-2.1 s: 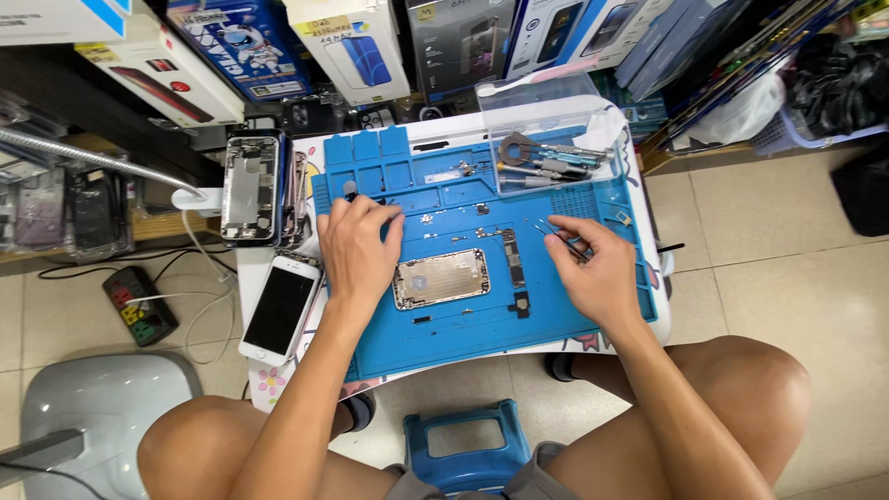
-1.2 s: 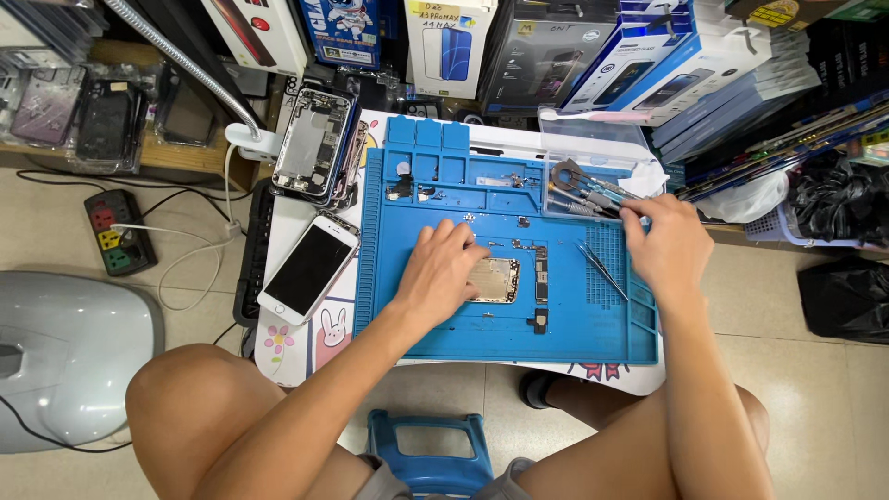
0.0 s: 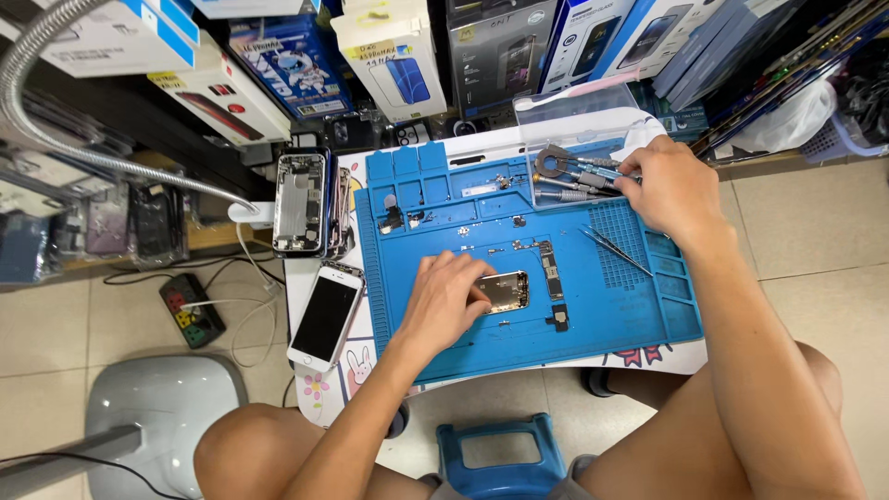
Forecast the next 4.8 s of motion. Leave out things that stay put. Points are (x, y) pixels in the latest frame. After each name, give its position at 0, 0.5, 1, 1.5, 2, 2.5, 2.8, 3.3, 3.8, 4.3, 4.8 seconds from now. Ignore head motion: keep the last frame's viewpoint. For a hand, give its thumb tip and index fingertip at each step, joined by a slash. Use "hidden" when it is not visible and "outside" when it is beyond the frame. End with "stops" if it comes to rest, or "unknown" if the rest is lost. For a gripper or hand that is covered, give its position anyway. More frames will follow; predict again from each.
gold phone back housing: (492, 293) (492, 289) (497, 285) (502, 280) (475, 284) (471, 291) (468, 284) (486, 279) (615, 222) (652, 202) (647, 205)
blue precision screwdriver: (603, 171) (636, 177) (625, 253) (581, 265) (543, 262) (545, 252) (543, 248) (552, 244) (752, 204) (794, 194) (792, 196)
left hand: (490, 305)/(491, 277) (484, 299)/(493, 282) (483, 290)/(494, 277) (481, 288)/(492, 268) (440, 295)/(458, 270) (434, 297)/(461, 278) (433, 298)/(434, 270) (436, 307)/(433, 319) (474, 264)/(468, 264) (492, 223)/(487, 226) (492, 235)/(487, 225)
right hand: (617, 180)/(625, 173) (641, 177)/(642, 173) (607, 263)/(612, 261) (544, 267)/(552, 274) (508, 268)/(517, 273) (519, 272)/(498, 273) (530, 274)/(507, 282) (552, 276)/(526, 286) (690, 232)/(673, 233) (727, 222)/(716, 221) (724, 227)/(712, 227)

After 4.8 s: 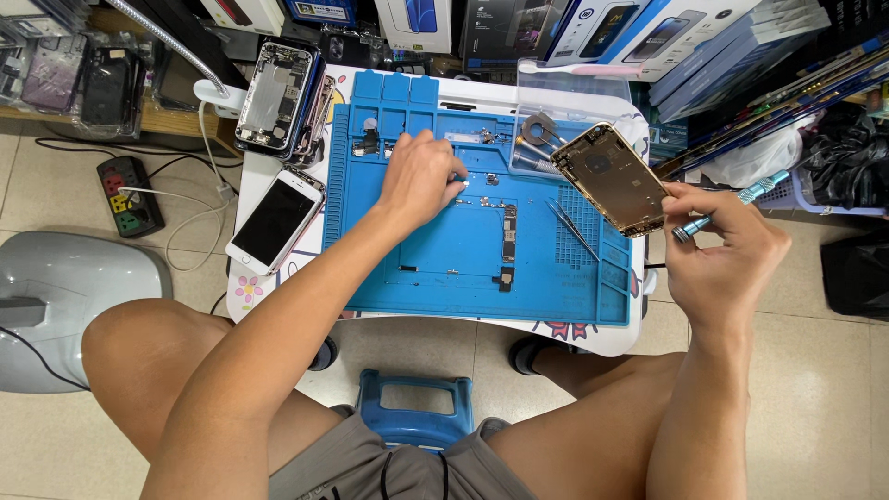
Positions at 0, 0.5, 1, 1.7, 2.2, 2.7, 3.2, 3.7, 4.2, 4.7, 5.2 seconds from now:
gold phone back housing: (613, 179) (597, 185) (566, 191) (447, 228) (455, 228) stops
blue precision screwdriver: (738, 201) (721, 199) (679, 196) (506, 209) (552, 230) (495, 228) (539, 192) (504, 214) (491, 221) stops
left hand: (463, 187)/(460, 175) (457, 173)/(455, 183) (455, 169)/(455, 168) (424, 238)/(440, 202) (444, 234)/(448, 216) (449, 239)/(444, 222) stops
right hand: (673, 215)/(663, 210) (667, 220)/(651, 210) (632, 220)/(612, 212) (501, 240)/(476, 233) (566, 196)/(535, 199) (473, 213)/(489, 231) (560, 166)/(545, 191) (485, 197)/(484, 222) (474, 201)/(482, 222) (465, 210)/(478, 222) (466, 204)/(477, 225)

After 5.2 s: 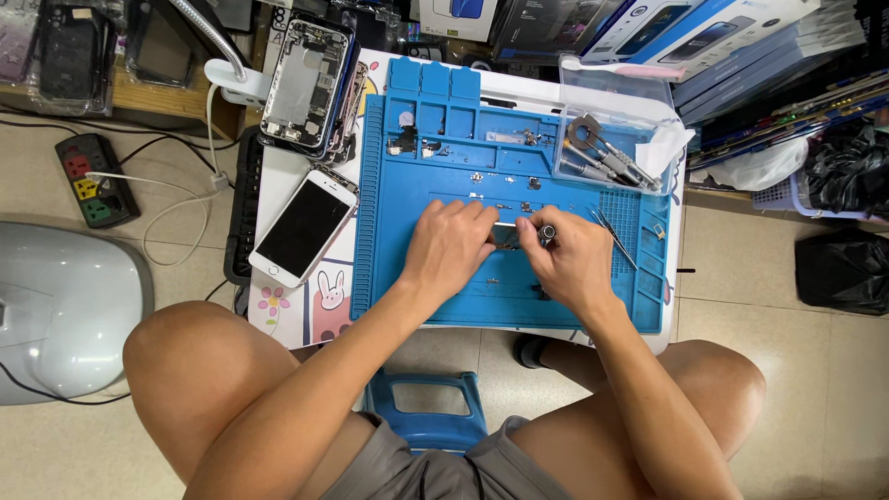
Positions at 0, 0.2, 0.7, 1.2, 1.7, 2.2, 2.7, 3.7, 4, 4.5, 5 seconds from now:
blue precision screwdriver: (543, 235) (541, 236) (541, 238) hidden hidden hidden hidden hidden hidden hidden (522, 232)
right hand: (522, 216)/(531, 238) (520, 219)/(530, 238) (520, 220)/(527, 238) (515, 221)/(523, 225) (505, 217)/(512, 210) (515, 226)/(506, 211) (512, 220)/(512, 210) (520, 221)/(519, 213) (516, 227)/(514, 216) (512, 221)/(506, 210) (514, 220)/(509, 210)

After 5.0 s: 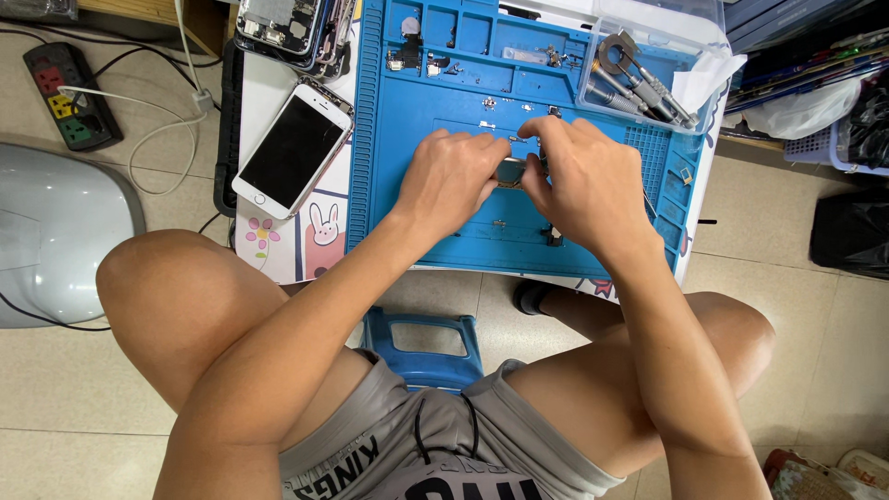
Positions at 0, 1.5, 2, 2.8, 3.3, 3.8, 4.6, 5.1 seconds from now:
blue precision screwdriver: (542, 165) (546, 187) (545, 193) (566, 186) (568, 168) (550, 174) hidden hidden
left hand: (489, 178)/(503, 158) (490, 182)/(507, 157) (497, 192)/(509, 149) (498, 195)/(506, 157) (489, 187)/(507, 157) (488, 179)/(504, 158) stops
right hand: (534, 151)/(529, 138) (531, 185)/(537, 177) (529, 193)/(535, 183) (545, 186)/(553, 169) (545, 161)/(551, 165) (528, 165)/(539, 174) (530, 144)/(535, 148) (528, 144)/(527, 135)

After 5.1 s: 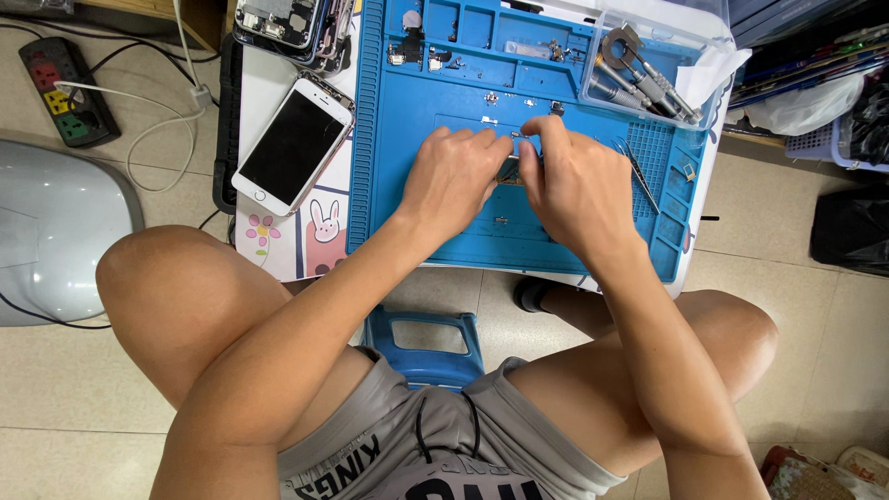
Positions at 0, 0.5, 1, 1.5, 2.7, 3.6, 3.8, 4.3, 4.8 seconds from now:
blue precision screwdriver: hidden hidden hidden hidden (559, 166) (549, 186) (547, 188) (546, 199) (641, 147)
left hand: (487, 174)/(507, 150) (489, 173)/(495, 160) (487, 175)/(497, 155) (490, 178)/(497, 156) (484, 183)/(494, 163) (476, 182)/(497, 160) (487, 192)/(503, 162) (486, 195)/(502, 164) (480, 185)/(495, 166)
right hand: (528, 140)/(528, 131) (527, 148)/(518, 131) (524, 149)/(520, 137) (525, 149)/(527, 139) (534, 163)/(533, 148) (528, 178)/(527, 171) (529, 182)/(528, 173) (529, 194)/(525, 182) (639, 145)/(632, 135)

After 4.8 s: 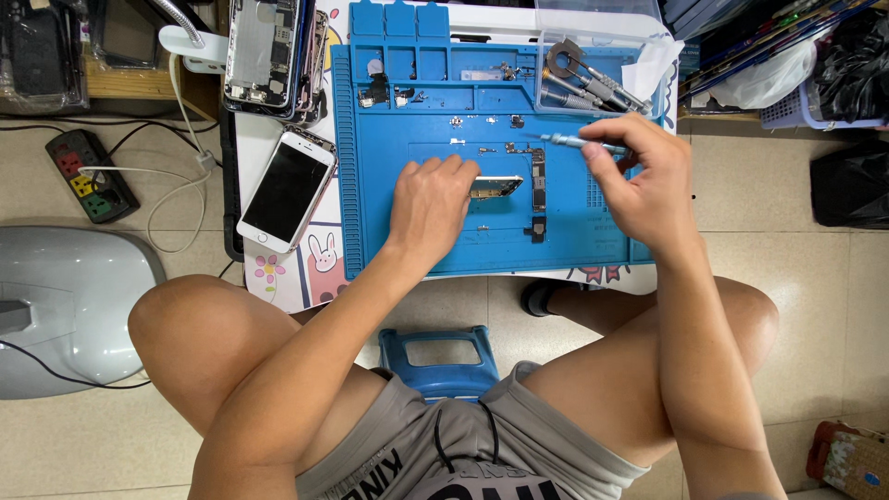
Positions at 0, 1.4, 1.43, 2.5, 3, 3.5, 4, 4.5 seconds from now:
blue precision screwdriver: (578, 143) (602, 79) (604, 76) (616, 73) stops
metal tweezers: (605, 169) (605, 169) (605, 169) (544, 209) (519, 196) (516, 193) (534, 107) (514, 102)
right hand: (586, 142)/(579, 134) (628, 95)/(612, 81) (625, 99)/(612, 82) (541, 212)/(535, 207) (518, 198)/(511, 200) (521, 194)/(514, 200) (538, 108)/(529, 107) (518, 104)/(510, 101)

